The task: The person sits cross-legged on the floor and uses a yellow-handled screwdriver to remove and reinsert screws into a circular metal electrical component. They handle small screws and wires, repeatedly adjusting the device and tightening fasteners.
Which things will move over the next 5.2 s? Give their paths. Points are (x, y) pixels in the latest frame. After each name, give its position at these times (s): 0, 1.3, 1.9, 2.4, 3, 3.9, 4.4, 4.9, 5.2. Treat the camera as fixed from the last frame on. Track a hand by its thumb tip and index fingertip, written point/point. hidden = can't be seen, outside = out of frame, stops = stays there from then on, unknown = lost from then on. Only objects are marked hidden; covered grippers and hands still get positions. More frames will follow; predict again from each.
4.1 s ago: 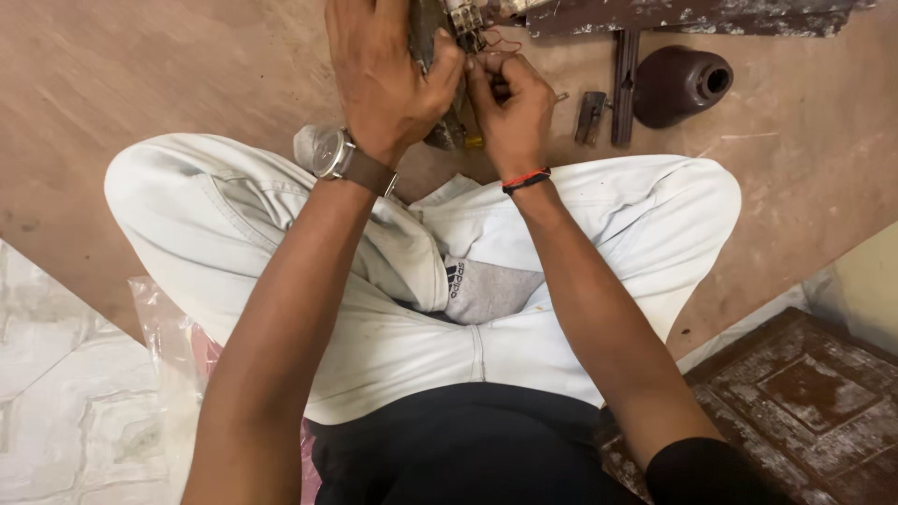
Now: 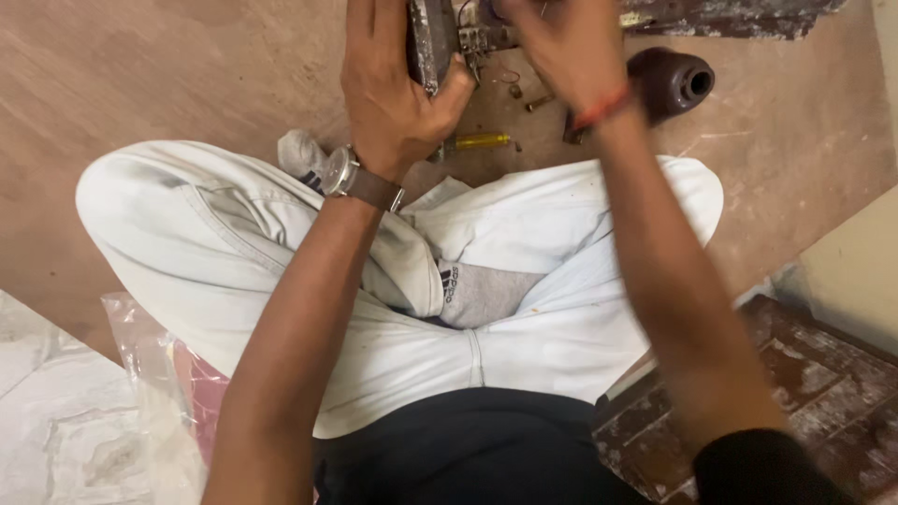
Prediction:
yellow-handled screwdriver: (476, 140) (490, 114) (465, 83) (466, 84) (477, 94) (483, 14) (489, 3) hidden hidden
round metal fan motor with wired terminal block: (436, 42) (405, 41) (406, 46) (409, 44) (412, 42) (427, 44) stops
left hand: (458, 60)/outside (424, 46)/outside (423, 55)/outside (428, 56)/outside (432, 56)/outside (449, 58)/outside (448, 57)/outside (457, 51)/outside (459, 50)/outside

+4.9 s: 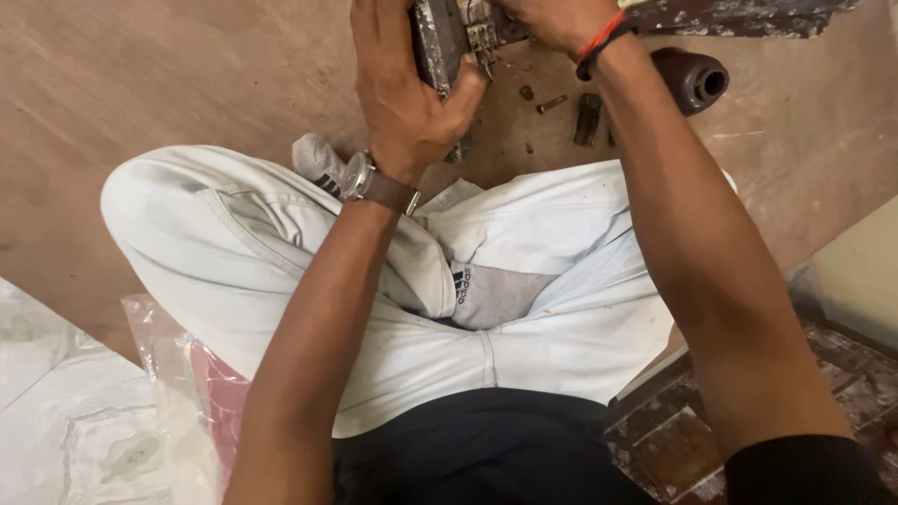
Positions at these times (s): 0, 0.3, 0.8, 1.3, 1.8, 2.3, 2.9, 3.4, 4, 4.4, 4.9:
yellow-handled screwdriver: hidden hidden hidden hidden (499, 118) (534, 107) (506, 16) (508, 13) (536, 41) (533, 41) (528, 41)

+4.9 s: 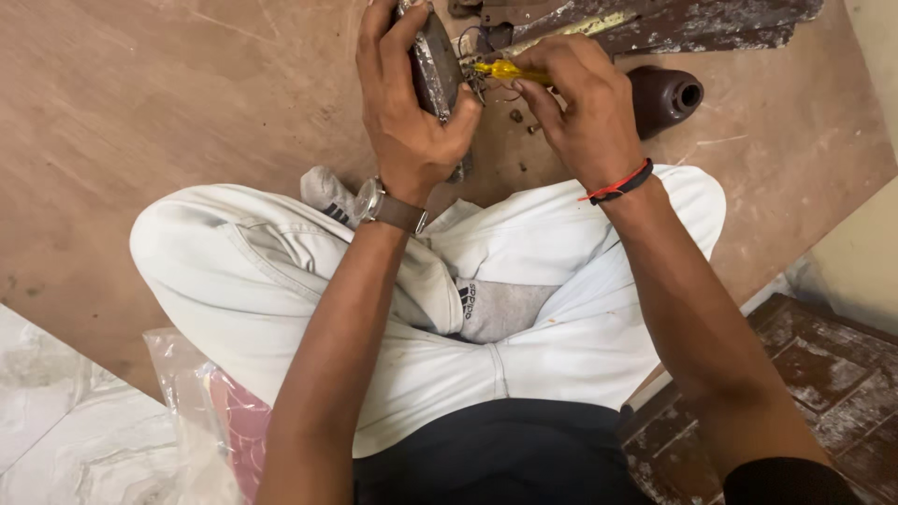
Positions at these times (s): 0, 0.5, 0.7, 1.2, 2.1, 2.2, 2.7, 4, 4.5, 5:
yellow-handled screwdriver: (509, 70) (510, 76) (507, 74) (493, 69) (496, 61) (498, 58) (494, 58) (511, 74) (500, 76) (485, 71)
right hand: (520, 85)/(527, 58) (523, 89)/(531, 63) (522, 89)/(525, 62) (514, 89)/(503, 61) (498, 69)/(507, 31) (492, 69)/(510, 31) (488, 70)/(502, 31) (532, 93)/(528, 69) (531, 99)/(523, 83) (497, 84)/(508, 59)

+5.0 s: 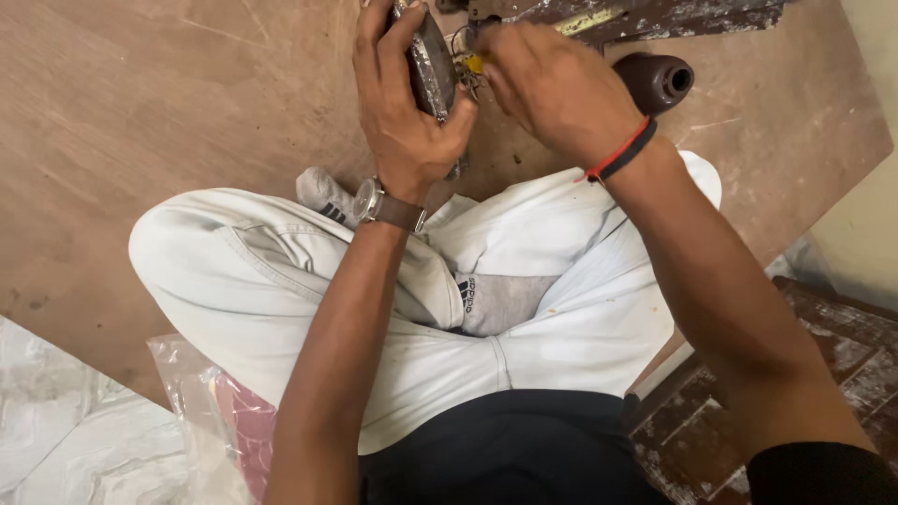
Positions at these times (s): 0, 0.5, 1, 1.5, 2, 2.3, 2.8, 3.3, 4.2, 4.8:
yellow-handled screwdriver: (474, 65) (484, 58) (481, 57) (485, 50) (472, 54) (500, 54) (483, 67) (473, 69) hidden hidden
right hand: (487, 77)/(496, 51) (481, 70)/(508, 39) (478, 69)/(513, 40) (477, 65)/(520, 38) (484, 64)/(498, 37) (521, 69)/(512, 40) (522, 88)/(505, 64) (507, 74)/(508, 55) (497, 70)/(502, 45) (499, 69)/(498, 47)

